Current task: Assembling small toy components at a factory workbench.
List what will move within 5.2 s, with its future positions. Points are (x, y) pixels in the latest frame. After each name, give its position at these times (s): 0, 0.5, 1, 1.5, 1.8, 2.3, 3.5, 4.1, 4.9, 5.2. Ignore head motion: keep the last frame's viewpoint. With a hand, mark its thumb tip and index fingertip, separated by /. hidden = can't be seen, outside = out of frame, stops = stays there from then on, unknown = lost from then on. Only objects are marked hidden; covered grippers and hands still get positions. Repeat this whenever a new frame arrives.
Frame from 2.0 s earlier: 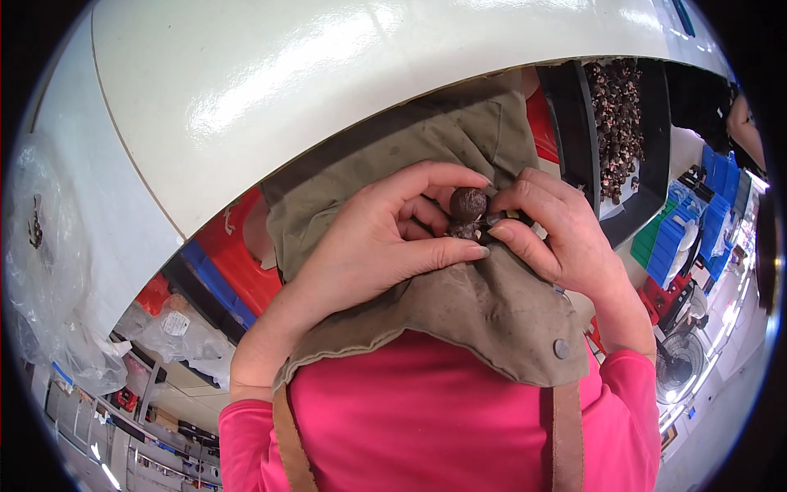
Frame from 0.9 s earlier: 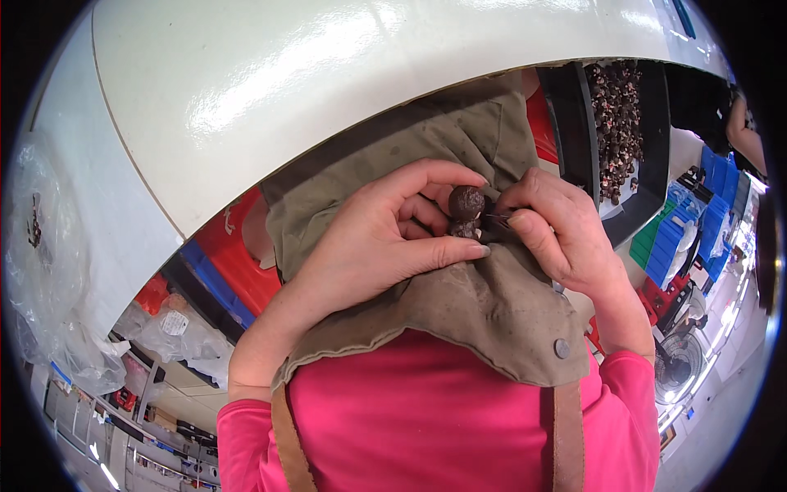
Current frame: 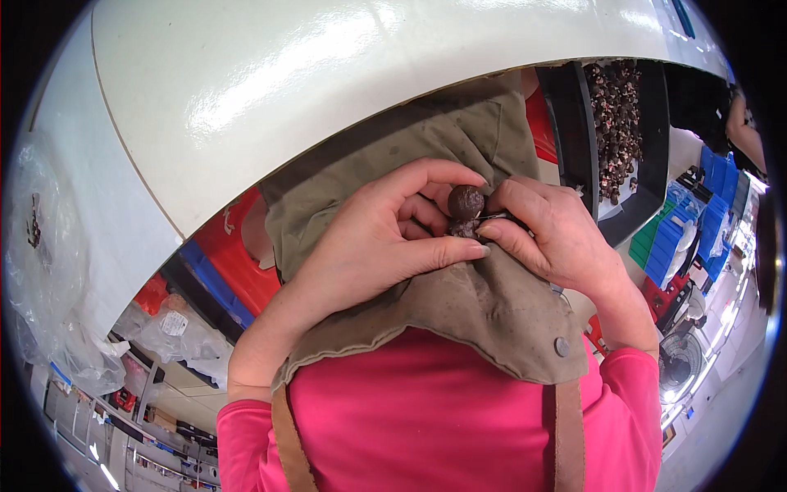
small trimming knife: (503, 216) (496, 217) (500, 219) (494, 216) (497, 219) (498, 217) (481, 219) stops
left hand: (476, 251)/(475, 186) (472, 248)/(472, 186) (478, 252)/(474, 187) (473, 251)/(471, 185) (467, 257)/(473, 186) (480, 251)/(476, 186) (450, 253)/(459, 190) stops
right hand: (484, 233)/(502, 212) (480, 232)/(503, 215) (490, 230)/(497, 216) (484, 230)/(495, 212) (487, 231)/(501, 217) (487, 231)/(507, 214) (471, 236)/(491, 213) stops

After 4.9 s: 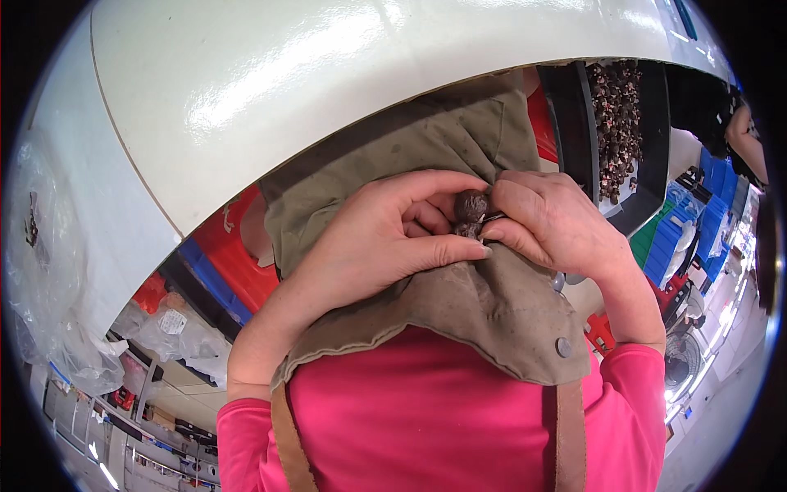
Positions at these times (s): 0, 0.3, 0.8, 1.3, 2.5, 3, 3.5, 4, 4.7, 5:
small brown toy figurine: (470, 214) (466, 214) (470, 218) (466, 218) (455, 201) (521, 142) (539, 120) (523, 126) (524, 142) (696, 219)
small trimming knife: (494, 216) (491, 218) (495, 221) (492, 220) (525, 187) (587, 142) (568, 142) (547, 148) (549, 159) (525, 184)
left hand: (467, 254)/(475, 190) (462, 254)/(471, 191) (466, 258)/(477, 194) (475, 257)/(475, 197) (470, 258)/(476, 174) (513, 163)/(518, 113) (538, 157)/(518, 95) (523, 164)/(501, 106) (522, 198)/(508, 128) unknown
right hand: (482, 237)/(507, 213) (479, 239)/(504, 215) (483, 244)/(507, 217) (480, 242)/(504, 214) (518, 198)/(510, 182) (583, 150)/(572, 135) (558, 154)/(560, 142) (537, 158)/(547, 148) (543, 170)/(561, 160) (515, 195)/(531, 183)

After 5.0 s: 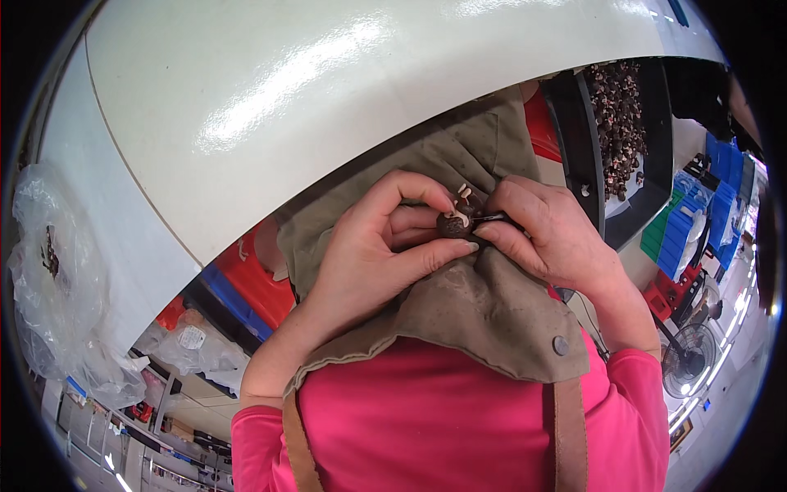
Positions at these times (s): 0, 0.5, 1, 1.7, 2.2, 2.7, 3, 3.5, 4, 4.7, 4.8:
small brown toy figurine: (635, 379) hidden hidden (629, 207) (569, 211) (552, 219) (547, 214) (527, 224) (506, 235) (485, 246) (481, 246)
small trimming knife: (496, 218) hidden hidden (679, 204) (622, 208) (595, 213) (579, 213) (560, 222) (542, 233) (528, 254) (533, 251)

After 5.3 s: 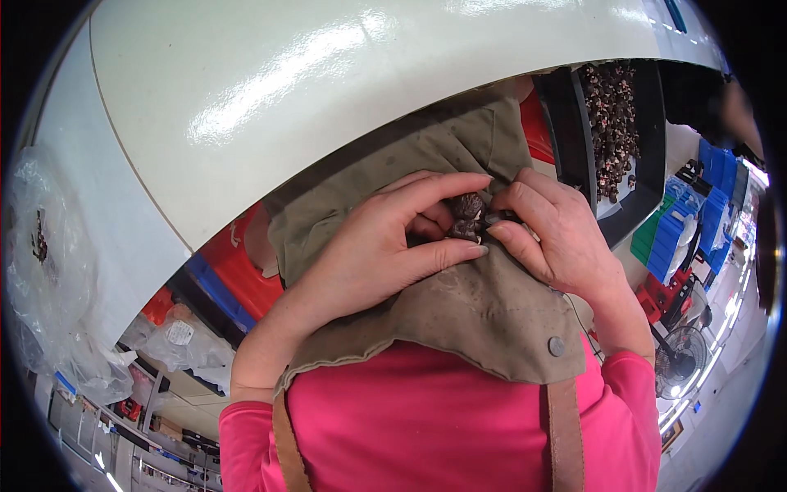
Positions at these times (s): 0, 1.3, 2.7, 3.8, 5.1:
small brown toy figurine: (467, 216) (458, 212) (443, 206) hidden (451, 205)
small trimming knife: (504, 218) (493, 211) (478, 204) (483, 203) (487, 202)
left hand: (464, 253)/(478, 182) (456, 247)/(463, 181) (443, 238)/(447, 179) unknown
right hand: (488, 233)/(504, 213) (484, 222)/(495, 205) (464, 218)/(477, 200) (465, 218)/(480, 197) (474, 215)/(485, 198)

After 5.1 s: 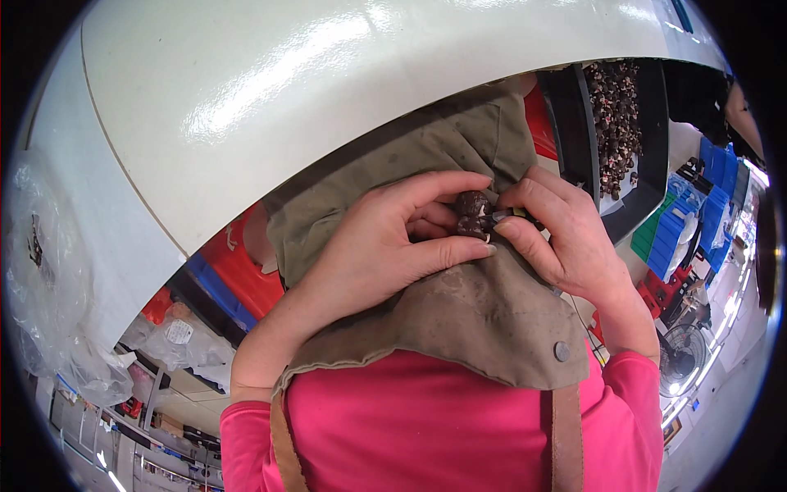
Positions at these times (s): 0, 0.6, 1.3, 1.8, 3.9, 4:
small brown toy figurine: (473, 215) hidden hidden (481, 202) (489, 202) (489, 202)
small trimming knife: (513, 213) (517, 209) (516, 205) (528, 201) (520, 204) (520, 204)
right hand: (499, 227)/(510, 207) (502, 225)/(517, 201) (498, 221)/(512, 202) (516, 215)/(527, 195) (513, 215)/(519, 205) (512, 216)/(519, 205)

